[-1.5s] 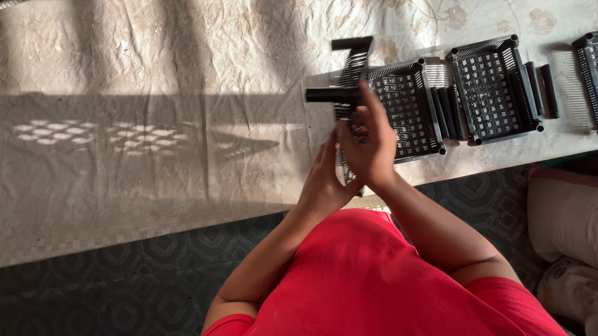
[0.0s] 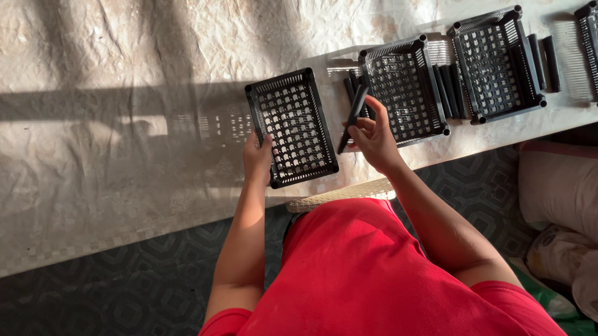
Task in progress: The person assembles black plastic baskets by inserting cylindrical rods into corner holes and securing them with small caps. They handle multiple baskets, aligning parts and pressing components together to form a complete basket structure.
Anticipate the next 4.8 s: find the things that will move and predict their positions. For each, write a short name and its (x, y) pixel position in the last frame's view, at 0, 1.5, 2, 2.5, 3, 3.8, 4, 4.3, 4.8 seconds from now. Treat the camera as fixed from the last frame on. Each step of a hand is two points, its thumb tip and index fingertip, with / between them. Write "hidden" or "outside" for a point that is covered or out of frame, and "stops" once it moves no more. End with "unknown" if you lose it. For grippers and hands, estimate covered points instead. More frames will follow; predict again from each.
black plastic basket: (292, 128) (280, 127) (274, 125) (278, 125) (293, 123) stops
black plastic rod: (352, 119) (251, 191) (255, 183) (258, 183) (268, 182) stops
black plastic rod: (349, 92) (349, 92) (349, 92) (349, 92) (349, 92) (337, 127) (325, 144) (324, 147) (340, 157)
left hand: (270, 137)/(268, 132) (273, 181)/(265, 174) (273, 177)/(266, 169) (273, 177)/(271, 170) (277, 180)/(263, 175) (328, 167)/(320, 147) (338, 157)/(336, 146) (334, 155)/(333, 147) (342, 160)/(338, 150)
right hand: (353, 130)/(365, 101) (300, 176)/(291, 170) (293, 174)/(287, 169) (296, 176)/(290, 168) (334, 124)/(333, 117) (347, 149)/(343, 136) (342, 162)/(340, 147) (352, 159)/(345, 147) (349, 161)/(345, 149)

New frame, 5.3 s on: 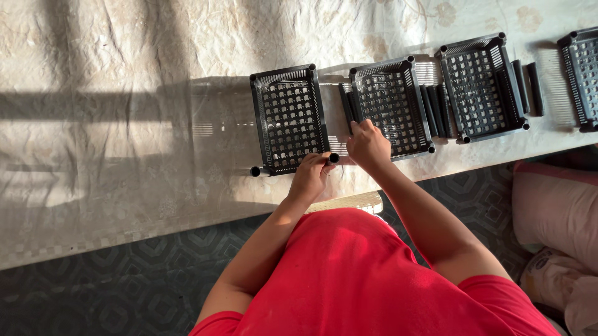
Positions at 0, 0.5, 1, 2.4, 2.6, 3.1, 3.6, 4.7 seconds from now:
black plastic basket: (291, 119) (291, 119) (291, 119) (296, 161) (295, 159) (293, 157) (293, 159) (304, 150)
black plastic rod: (332, 158) (335, 167) (344, 189) stops
black plastic rod: (347, 105) (347, 105) (343, 97) (304, 74) (301, 79) (312, 89) (312, 86) (334, 88)
black plastic rod: (354, 106) (354, 106) (354, 106) (354, 106) (354, 106) (354, 106) (354, 106) (355, 132)
left hand: (334, 164)/(333, 155) (341, 172)/(342, 161) (328, 187)/(333, 156) (319, 97)/(314, 87) (318, 100)/(313, 91) (321, 102)/(315, 99) (318, 104)/(317, 97) (301, 155)/(302, 142)
right hand: (350, 139)/(353, 125) (339, 139)/(351, 127) (344, 119)/(347, 125) (321, 147)/(327, 126) (320, 146)/(325, 132) (319, 143)/(324, 131) (320, 144)/(324, 131) (348, 128)/(351, 129)

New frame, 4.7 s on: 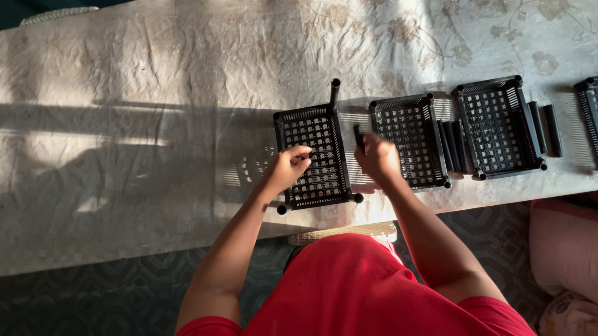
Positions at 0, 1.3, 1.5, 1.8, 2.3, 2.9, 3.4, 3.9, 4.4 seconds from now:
black plastic basket: (313, 157) (319, 162) (317, 159) (317, 156) (327, 146) stops
black plastic basket: (409, 143) (409, 143) (409, 143) (409, 143) (406, 127) (407, 128) (405, 99) (414, 91) (349, 106)
black plastic rod: (359, 137) (276, 112) (279, 117) (283, 115) (283, 108) stops
left hand: (310, 161)/(311, 150) (286, 128)/(282, 123) (288, 130)/(284, 126) (290, 127)/(290, 123) (292, 147)/(276, 133) (302, 154)/(299, 147) (323, 163)/(325, 143) (361, 184)/(360, 134) (354, 166)/(341, 130)
right hand: (354, 138)/(358, 140) (350, 170)/(355, 152) (349, 169)/(356, 150) (354, 170)/(359, 149) (374, 162)/(385, 146) (380, 167)/(381, 161) (396, 155)/(396, 138) (434, 167)/(425, 145) (340, 207)/(340, 163)

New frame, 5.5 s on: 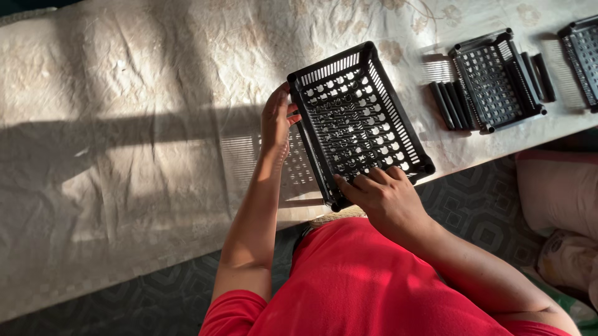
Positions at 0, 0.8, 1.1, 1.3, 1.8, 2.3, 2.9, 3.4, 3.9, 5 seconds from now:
black plastic basket: (358, 126) (354, 127) (353, 127) (352, 128) (352, 131) (347, 126) (347, 123) (351, 126) (352, 133) (339, 131)
left hand: (283, 93)/(288, 84) (286, 90)/(288, 85) (289, 85)/(288, 79) (286, 91)/(285, 88) (292, 91)/(289, 80) (300, 158)/(303, 153) (333, 193)/(335, 181) (338, 194)/(339, 184) (368, 204)/(370, 183) (405, 184)/(403, 168)
right hand: (363, 191)/(337, 174) (360, 193)/(333, 176) (361, 195)/(332, 178) (361, 195)/(332, 178) (360, 198)/(333, 184) (350, 199)/(337, 191) (350, 197)/(345, 193) (351, 195)/(346, 194) (419, 162)/(412, 145) (390, 185)/(381, 167)

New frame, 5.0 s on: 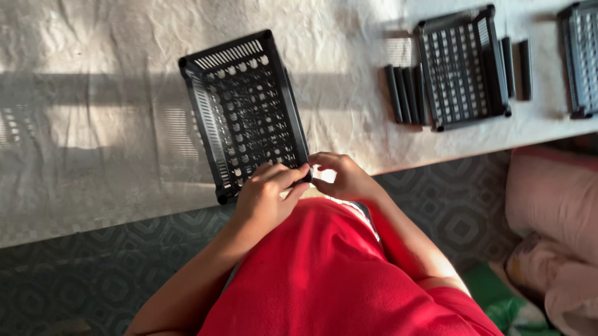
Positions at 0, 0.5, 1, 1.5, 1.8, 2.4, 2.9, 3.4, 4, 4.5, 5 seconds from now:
black plastic basket: (247, 117) (249, 114) (255, 125) (252, 122) (258, 121) (358, 90) (357, 85) (348, 74) (326, 80) stops
black plastic rod: (394, 94) (394, 94) (394, 94) (394, 94) (394, 94) (394, 94) (394, 94) (394, 94) (412, 64) (317, 125) (235, 144)
left hand: (309, 185)/(308, 167) (273, 61)/(269, 46) (285, 43)/(276, 47) (231, 56)/(208, 26) (227, 131)/(226, 123) (322, 101)/(326, 101) (325, 98)/(325, 101) (316, 89)/(296, 68) (352, 116)/(343, 94) (350, 148)/(343, 132) (262, 152)/(252, 140)
right hand: (315, 180)/(307, 160) (305, 88)/(302, 65) (291, 67)/(284, 50) (302, 79)/(302, 60) (312, 136)/(309, 101) (405, 128)/(417, 78) (415, 118)/(425, 69) (427, 96)/(436, 85) (439, 73)/(431, 72) (372, 147)/(362, 120) (309, 165)/(298, 152)

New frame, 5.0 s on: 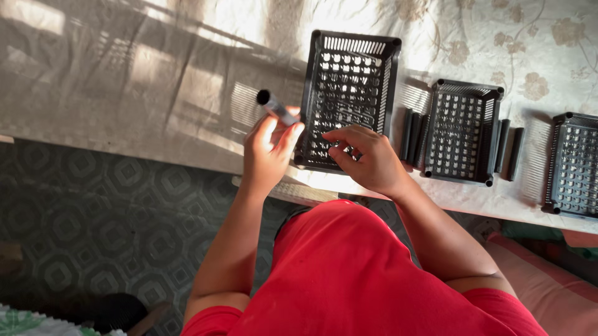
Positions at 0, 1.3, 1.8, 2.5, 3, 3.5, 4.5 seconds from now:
black plastic basket: (348, 101) (341, 101) (343, 72) (343, 72) (343, 72) (343, 72) (343, 88)
black plastic rod: (278, 109) (316, 27) (311, 24) (299, 0) stops
black plastic rod: (406, 133) (406, 133) (406, 133) (406, 133) (405, 78) (409, 45) outside
left hand: (298, 125)/(294, 112) (318, 33)/(313, 23) (312, 34)/(308, 21) (360, 127)/(362, 102) (371, 97)/(386, 57) (396, 54)/(399, 39) (401, 7)/(390, 4)
right hand: (333, 151)/(328, 136) (329, 74)/(325, 64) (356, 63)/(352, 54) (376, 130)/(388, 118) (413, 93)/(421, 79) (416, 58)/(439, 26) (372, 83)/(377, 61)

